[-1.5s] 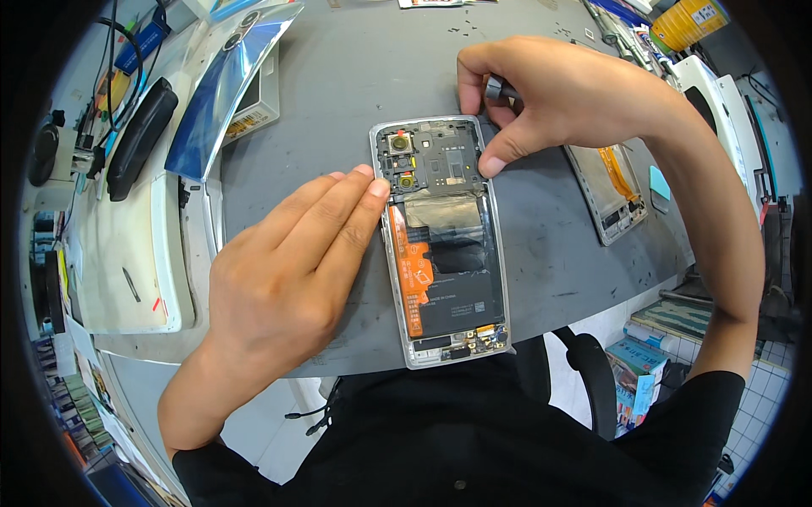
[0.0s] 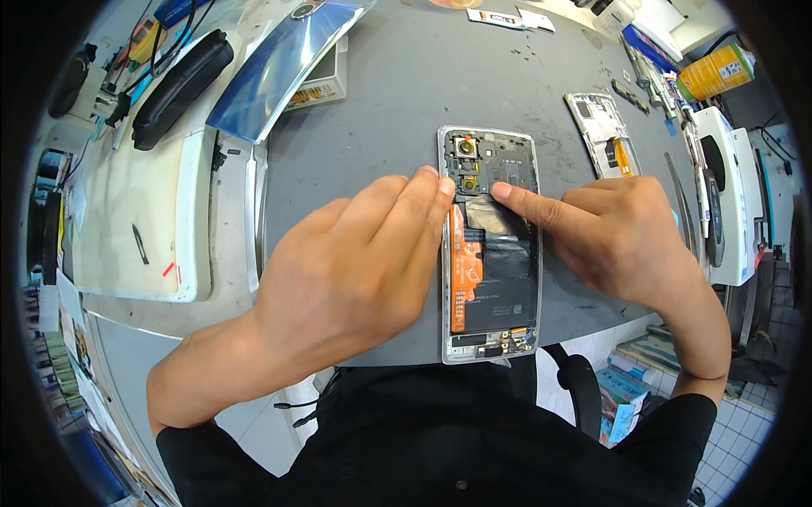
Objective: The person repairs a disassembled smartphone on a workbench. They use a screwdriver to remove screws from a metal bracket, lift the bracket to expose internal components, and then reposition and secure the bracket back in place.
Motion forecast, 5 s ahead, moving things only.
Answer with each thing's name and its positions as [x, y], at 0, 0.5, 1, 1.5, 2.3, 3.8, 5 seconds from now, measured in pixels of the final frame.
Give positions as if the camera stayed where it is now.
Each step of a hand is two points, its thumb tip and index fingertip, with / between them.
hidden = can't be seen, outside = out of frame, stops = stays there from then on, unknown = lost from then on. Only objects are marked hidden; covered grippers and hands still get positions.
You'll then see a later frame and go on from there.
gray precision screwdriver: hidden hidden hidden hidden hidden [621, 159] [597, 106]
left hand: [400, 235]/[436, 181] [409, 230]/[427, 183] [404, 228]/[432, 183] [402, 224]/[430, 179] [399, 225]/[429, 180] [409, 106]/[404, 106] [414, 110]/[422, 104]
right hand: [566, 231]/[495, 185] [557, 230]/[497, 183] [561, 239]/[507, 189] [566, 246]/[512, 189] [565, 239]/[517, 195] [590, 172]/[602, 119] [573, 119]/[580, 71]

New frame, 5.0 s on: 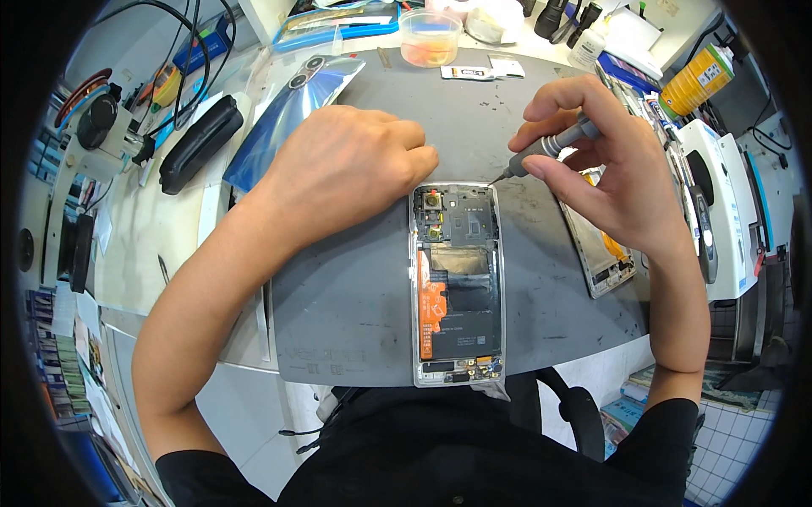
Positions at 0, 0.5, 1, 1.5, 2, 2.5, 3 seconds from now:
gray precision screwdriver: [549, 147] [547, 149] [522, 139] [522, 140] [525, 142] [575, 143] [569, 142]
left hand: [395, 167]/[401, 161] [392, 169]/[405, 160] [403, 168]/[397, 162] [409, 155]/[405, 154] [387, 127]/[374, 117] [427, 188]/[425, 178] [425, 191]/[416, 181]
right hand: [531, 163]/[529, 117] [532, 167]/[524, 120] [520, 165]/[509, 114] [509, 167]/[507, 113] [503, 164]/[516, 125] [541, 181]/[583, 79] [543, 183]/[580, 78]

